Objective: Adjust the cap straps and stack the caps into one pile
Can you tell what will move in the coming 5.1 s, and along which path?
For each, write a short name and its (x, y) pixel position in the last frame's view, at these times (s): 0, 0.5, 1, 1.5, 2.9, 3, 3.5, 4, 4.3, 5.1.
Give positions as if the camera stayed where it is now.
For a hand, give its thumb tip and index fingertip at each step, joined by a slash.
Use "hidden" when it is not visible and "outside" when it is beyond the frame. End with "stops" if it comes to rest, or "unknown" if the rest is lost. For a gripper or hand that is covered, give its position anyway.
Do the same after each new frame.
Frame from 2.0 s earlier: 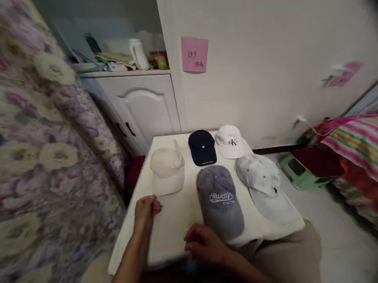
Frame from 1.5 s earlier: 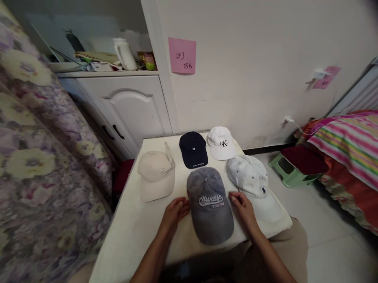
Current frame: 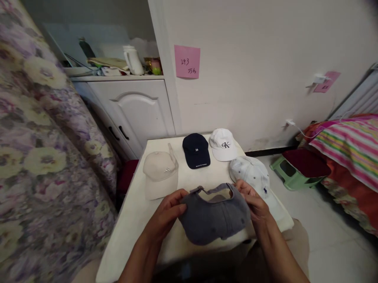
gray "Always" baseball cap: (214, 215) (214, 232) (215, 239) (218, 239) (219, 244) (219, 244) (218, 244) (215, 244) (214, 243) (210, 245)
left hand: (188, 206)/(191, 204) (198, 213)/(197, 212) (206, 218)/(204, 223) (210, 213)/(209, 221) (206, 213)/(206, 222) (208, 216)/(206, 225) (209, 216)/(207, 221) (207, 214)/(203, 219) (205, 215)/(201, 218) (203, 220)/(199, 222)
right hand: (239, 196)/(239, 192) (239, 202)/(228, 198) (222, 214)/(215, 211) (212, 217)/(209, 210) (212, 221)/(211, 212) (212, 222)/(211, 214) (210, 222)/(209, 213) (212, 220)/(207, 215) (213, 220)/(208, 215) (204, 213)/(207, 216)

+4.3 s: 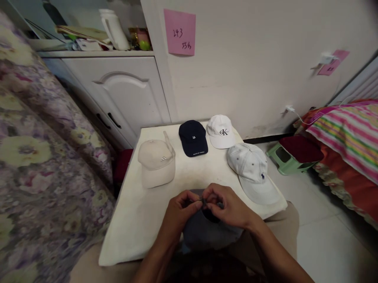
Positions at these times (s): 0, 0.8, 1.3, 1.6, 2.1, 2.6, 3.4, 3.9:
gray "Always" baseball cap: (212, 228) (208, 230) (203, 236) (206, 235) (206, 233) (207, 232) (208, 226) (209, 225)
left hand: (203, 202)/(198, 206) (201, 208)/(196, 209) (197, 210)/(189, 212) (199, 210)/(194, 213) (198, 208)/(195, 201) (197, 207)/(194, 202) (191, 204)/(194, 209) (194, 197)/(190, 206)
right hand: (211, 207)/(206, 202) (202, 201)/(204, 203) (203, 208)/(197, 206) (205, 208)/(199, 209) (204, 197)/(206, 200) (202, 207)/(202, 208) (220, 186)/(223, 191) (229, 206)/(223, 201)

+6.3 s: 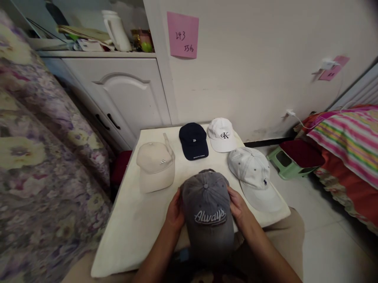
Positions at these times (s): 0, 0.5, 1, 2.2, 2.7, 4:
gray "Always" baseball cap: (207, 214) (202, 210) (161, 174) (151, 166) (151, 166) hidden
left hand: (184, 190)/(188, 188) (189, 235)/(191, 217) (149, 187)/(148, 168) (145, 183)/(142, 177) (140, 184)/(140, 182) unknown
right hand: (224, 186)/(218, 185) (221, 182)/(216, 181) (210, 191)/(205, 190) (206, 194)/(203, 192) stops

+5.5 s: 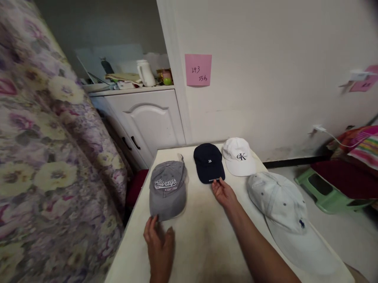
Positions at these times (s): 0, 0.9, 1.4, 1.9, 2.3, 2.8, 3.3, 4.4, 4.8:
navy baseball cap: (209, 163) (214, 175) (236, 251) outside outside outside outside outside outside
left hand: (168, 228)/(157, 216) (172, 198)/(186, 189) (192, 226)/(190, 201) (208, 267)/(205, 244) (213, 282)/(209, 262) outside outside outside outside
right hand: (218, 176)/(217, 176) (228, 214)/(225, 207) unknown

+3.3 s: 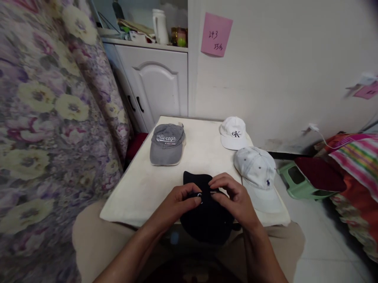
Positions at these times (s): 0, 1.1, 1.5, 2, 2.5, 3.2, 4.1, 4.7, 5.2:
navy baseball cap: (206, 211) (202, 215) (202, 215) (199, 212) (204, 213) (203, 214) (205, 209) (204, 208) (207, 202)
left hand: (203, 199)/(201, 201) (201, 205)/(201, 206) (205, 204)/(203, 212) (206, 198)/(207, 206) (207, 200)/(208, 204) (204, 208)/(202, 209) (189, 227)/(190, 222) (182, 176)/(186, 158) (184, 172)/(185, 167)
right hand: (212, 194)/(211, 190) (206, 198)/(204, 194) (206, 198)/(206, 198) (197, 206)/(203, 194) (217, 187)/(213, 186) (208, 204)/(207, 205) (227, 183)/(228, 189) (256, 204)/(232, 194) (234, 181)/(222, 180)

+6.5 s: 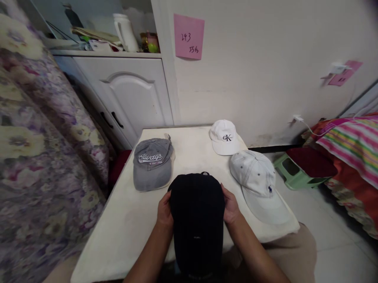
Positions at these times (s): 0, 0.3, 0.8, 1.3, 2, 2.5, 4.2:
navy baseball cap: (197, 223) (199, 223) (203, 221) (200, 214) (150, 155) (149, 161) (151, 163)
left hand: (177, 192)/(177, 192) (177, 187)/(183, 186) (175, 249)/(181, 234) (190, 272)/(191, 242) (140, 173)/(139, 164) (138, 184)/(138, 178) (145, 185)/(131, 176)
right hand: (219, 185)/(211, 188) (218, 187)/(212, 188) (220, 184)/(214, 183) (221, 185)/(219, 182) (218, 187)/(218, 182) (218, 188)/(218, 183) (202, 189)/(202, 187)

